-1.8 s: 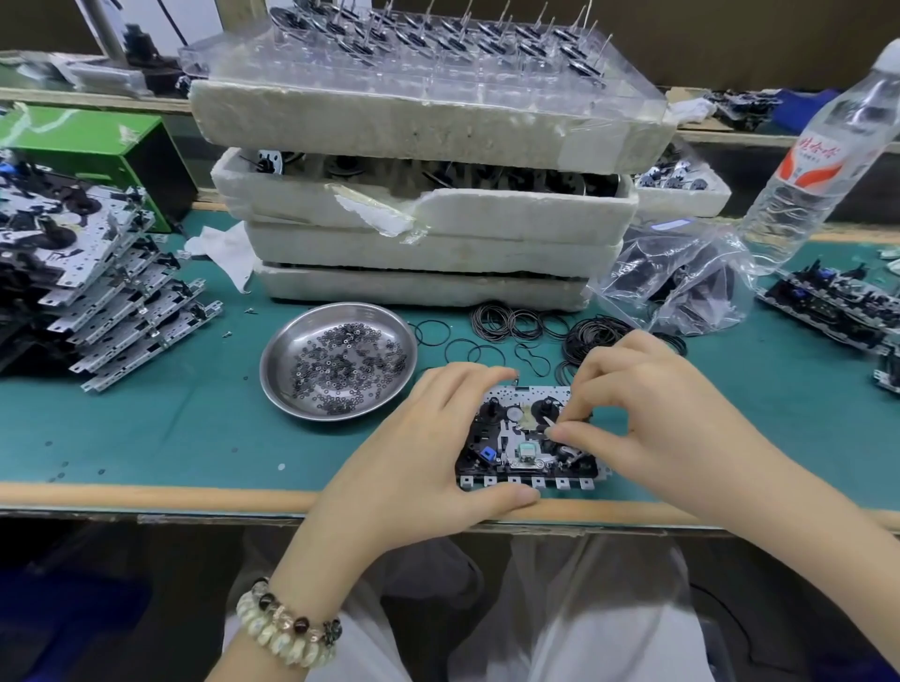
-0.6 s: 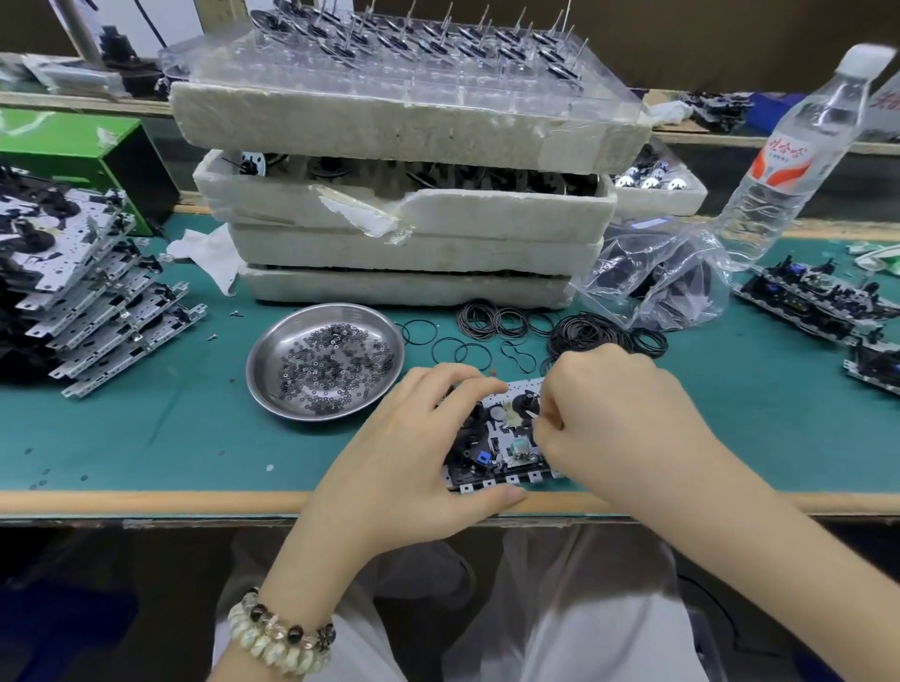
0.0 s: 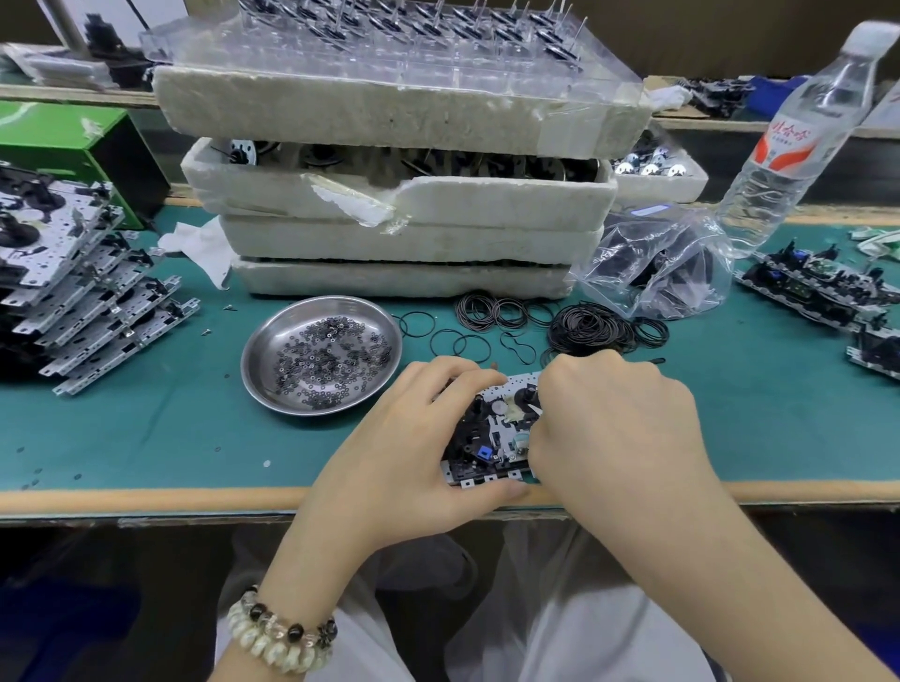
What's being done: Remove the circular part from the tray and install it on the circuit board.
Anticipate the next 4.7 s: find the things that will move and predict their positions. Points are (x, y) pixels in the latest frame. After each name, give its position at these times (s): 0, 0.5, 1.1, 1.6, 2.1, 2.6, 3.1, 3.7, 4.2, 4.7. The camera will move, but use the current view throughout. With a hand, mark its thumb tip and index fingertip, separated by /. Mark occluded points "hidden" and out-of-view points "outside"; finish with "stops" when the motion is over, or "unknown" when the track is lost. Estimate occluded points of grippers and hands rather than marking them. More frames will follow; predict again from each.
cassette mechanism board: (503, 430) (499, 431) (502, 425) (510, 417) (515, 423) (515, 419) (704, 360) (840, 355) stops
left hand: (526, 487)/(504, 381) (526, 482)/(504, 384) (527, 473)/(500, 372) (520, 456)/(492, 379) (519, 477)/(496, 377) (525, 442)/(485, 330) (508, 428)/(490, 329) (522, 433)/(502, 343) (526, 440)/(493, 358) (523, 440)/(489, 375)
right hand: (544, 420)/(568, 401) (542, 419)/(551, 391) (541, 388)/(565, 383) (548, 484)/(551, 407) (543, 478)/(563, 423) (508, 481)/(487, 350) (682, 414)/(698, 309) (769, 375)/(791, 353) (617, 371)/(618, 365) (628, 358)/(625, 369)

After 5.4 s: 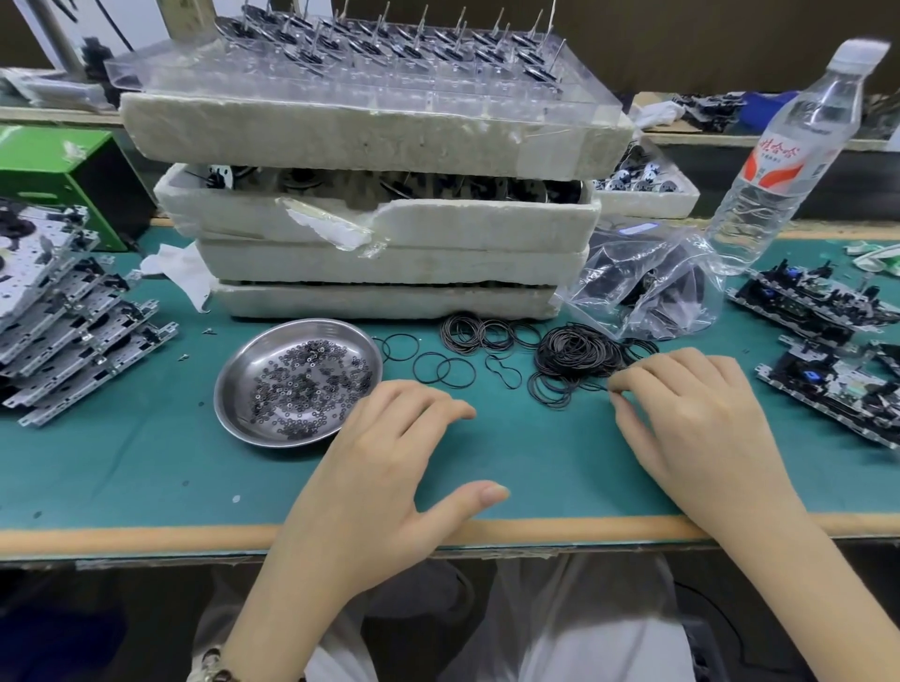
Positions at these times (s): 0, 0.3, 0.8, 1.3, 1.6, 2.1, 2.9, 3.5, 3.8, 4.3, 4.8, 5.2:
cassette mechanism board: (25, 246) (25, 246) (25, 246) (25, 246) (25, 246) (25, 246) outside outside outside (446, 423) (459, 415) (483, 461)
black rubber belt ring: hidden (619, 379) (591, 387) (491, 394) (547, 387) (557, 386) (469, 403) (480, 401) (498, 391) (588, 373) (581, 372) (576, 373)
black rubber belt ring: hidden hidden (591, 387) (489, 395) (466, 379) (441, 388) (401, 404) stops
left hand: (500, 474)/(470, 422) (499, 472)/(467, 423) (498, 474)/(469, 427) (494, 412)/(497, 407) (473, 395)/(479, 397) (429, 375)/(441, 347) (29, 219)/outside outside outside (472, 361)/(436, 379) (476, 333)/(428, 368) (513, 400)/(488, 381)
right hand: (630, 384)/(630, 392) (643, 392)/(639, 392) (611, 390)/(609, 387) (504, 405)/(501, 407) (578, 376)/(573, 380) (583, 378)/(587, 380) (497, 397)/(494, 385) (502, 392)/(502, 386) (532, 381)/(525, 376) (618, 360)/(616, 359) (611, 363)/(608, 363) (609, 365)/(600, 364)

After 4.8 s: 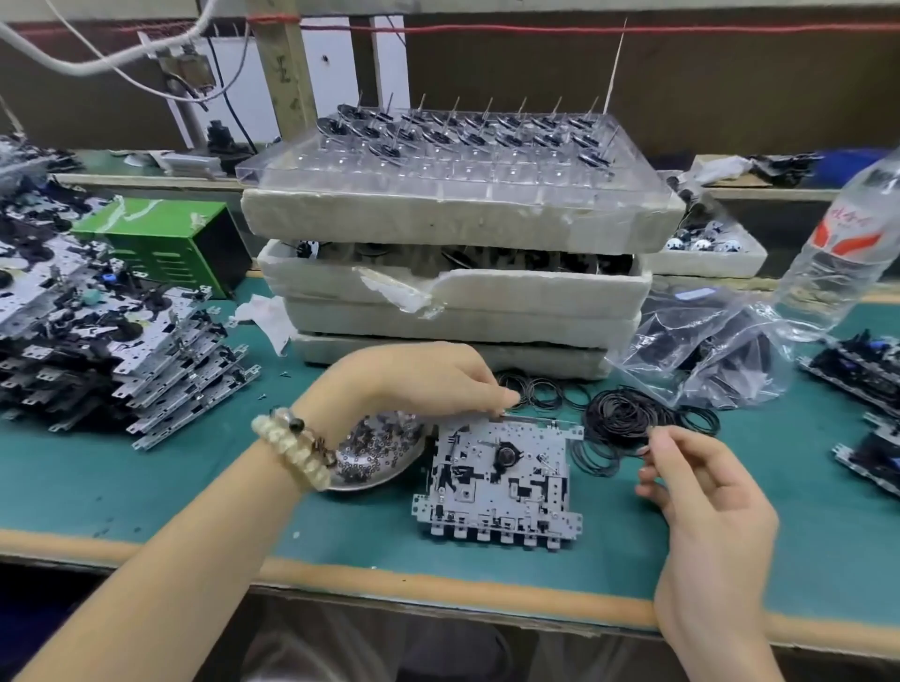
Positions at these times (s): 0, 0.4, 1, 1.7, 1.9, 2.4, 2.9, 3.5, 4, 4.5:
cassette mechanism board: (502, 478) (525, 525) stops
round metal flywheel: (382, 150) (382, 150) (383, 155) (424, 217) (494, 419) (529, 478) (549, 493) (556, 484) (484, 487) (483, 516)
black rubber belt ring: (629, 442) (622, 442) (622, 443) (619, 444) (595, 460) (552, 486) (583, 496) (565, 491) (492, 491) (506, 511)
left hand: (523, 395)/(476, 426) (556, 465)/(534, 441) (350, 129)/(336, 153) (407, 183)/(412, 221) (482, 392)/(470, 434) (516, 444)/(502, 485) (526, 463)/(529, 486) (528, 453)/(522, 463) (452, 464)/(450, 468) (448, 553)/(453, 475)
right hand: (660, 435)/(656, 436) (657, 439)/(648, 436) (658, 439)/(652, 436) (650, 441)/(647, 436) (629, 462)/(614, 455) (571, 474)/(576, 488) (595, 478)/(597, 485) (572, 501)/(624, 494) (490, 491)/(542, 487) (494, 537)/(541, 517)

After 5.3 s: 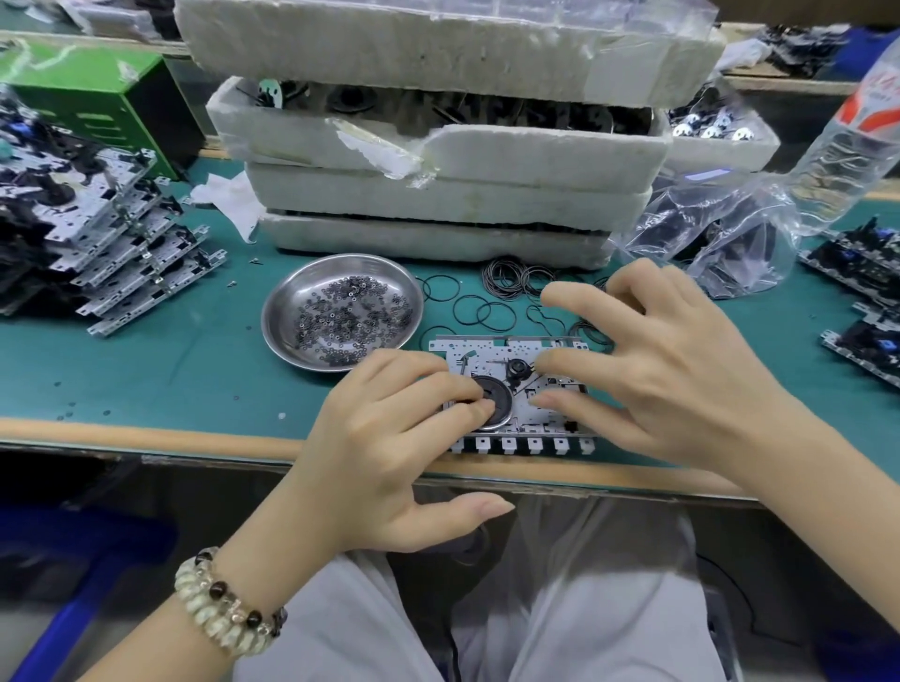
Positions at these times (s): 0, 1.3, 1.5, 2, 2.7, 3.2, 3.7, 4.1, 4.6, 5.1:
cassette mechanism board: (512, 395) (518, 393) (524, 378) (457, 325) (512, 379) (512, 379) (512, 379) (512, 379) (512, 379) (537, 385)
black rubber belt ring: (517, 387) (501, 382) (502, 372) hidden hidden hidden hidden hidden hidden hidden
left hand: (508, 464)/(477, 398) (482, 370)/(484, 358) (389, 290)/(435, 303) (220, 281)/(306, 258) (220, 276)/(298, 255) (237, 281)/(322, 273) (237, 273)/(330, 272) (256, 275)/(342, 274) (539, 422)/(506, 303) (564, 434)/(535, 315)
right hand: (532, 378)/(558, 363) (593, 401)/(607, 448) (597, 373)/(637, 422) (439, 395)/(442, 405) (378, 306)/(379, 313) (356, 293)/(349, 279) (335, 297)/(335, 294) (349, 281)/(358, 285) (541, 351)/(547, 359) (543, 373)/(551, 383)

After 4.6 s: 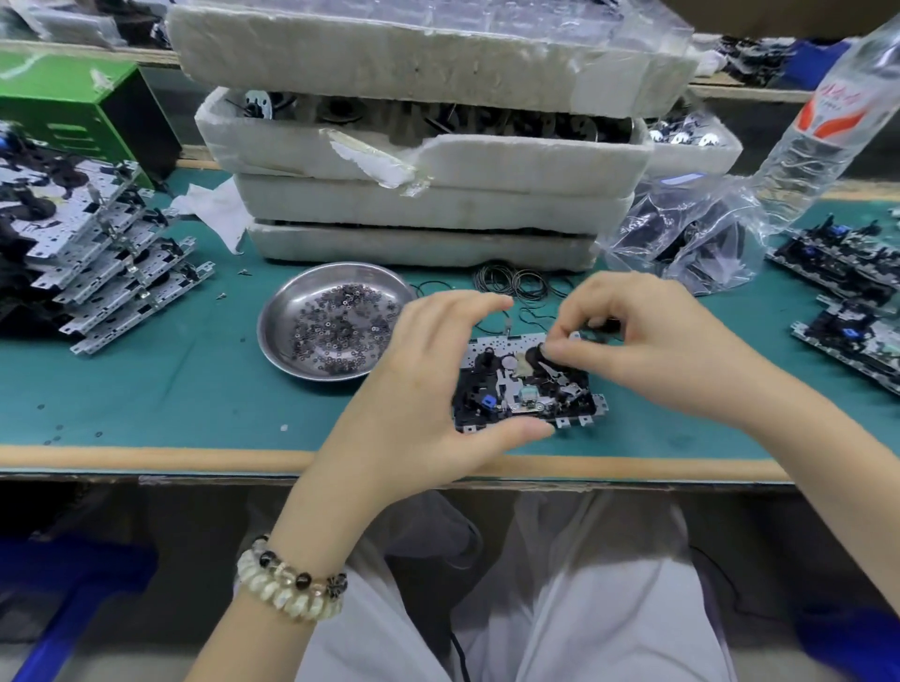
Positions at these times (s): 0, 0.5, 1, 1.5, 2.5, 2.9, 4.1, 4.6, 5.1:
cassette mechanism board: (523, 382) (539, 384) (535, 384) (533, 388) (531, 388) (529, 390) (698, 347) (897, 331) (857, 301)
left hand: (544, 420)/(505, 307) (567, 431)/(531, 317) (570, 432)/(524, 314) (574, 431)/(520, 319) (572, 444)/(518, 315) (566, 435)/(519, 330) (517, 360)/(508, 302) (535, 369)/(520, 313) (528, 367)/(518, 315)
right hand: (541, 351)/(547, 359) (543, 373)/(552, 382) (536, 384)/(556, 382) (543, 361)/(557, 366) (543, 365)/(550, 379) (557, 424)/(552, 393) (669, 411)/(690, 307) (850, 355)/(878, 315) (675, 366)/(680, 346)

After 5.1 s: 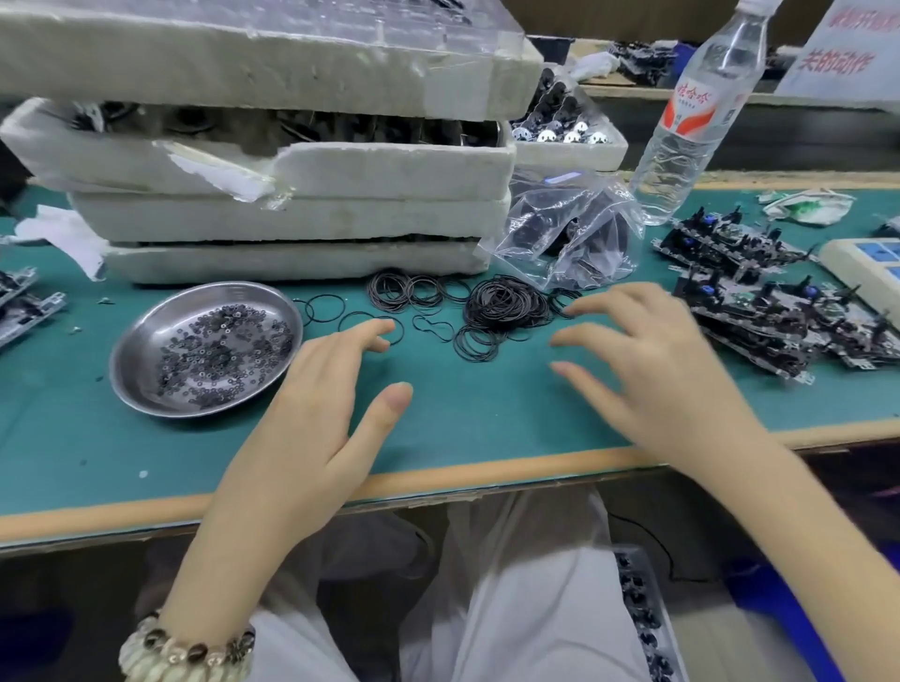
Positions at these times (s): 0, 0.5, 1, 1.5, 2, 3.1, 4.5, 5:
cassette mechanism board: hidden hidden outside outside outside (417, 374) (388, 397) (388, 397)
black rubber belt ring: hidden (323, 371) (309, 371) (296, 368) (294, 366) (534, 328) (515, 337) (515, 336)
left hand: (398, 383)/(398, 327) (247, 342)/(278, 318) outside outside outside (350, 303)/(372, 350) outside outside
right hand: (561, 363)/(565, 342) (363, 362)/(358, 387) (323, 382)/(327, 382) (304, 390)/(306, 389) (300, 391)/(304, 390) (543, 335)/(537, 335) (519, 334)/(527, 349) (527, 341)/(525, 345)

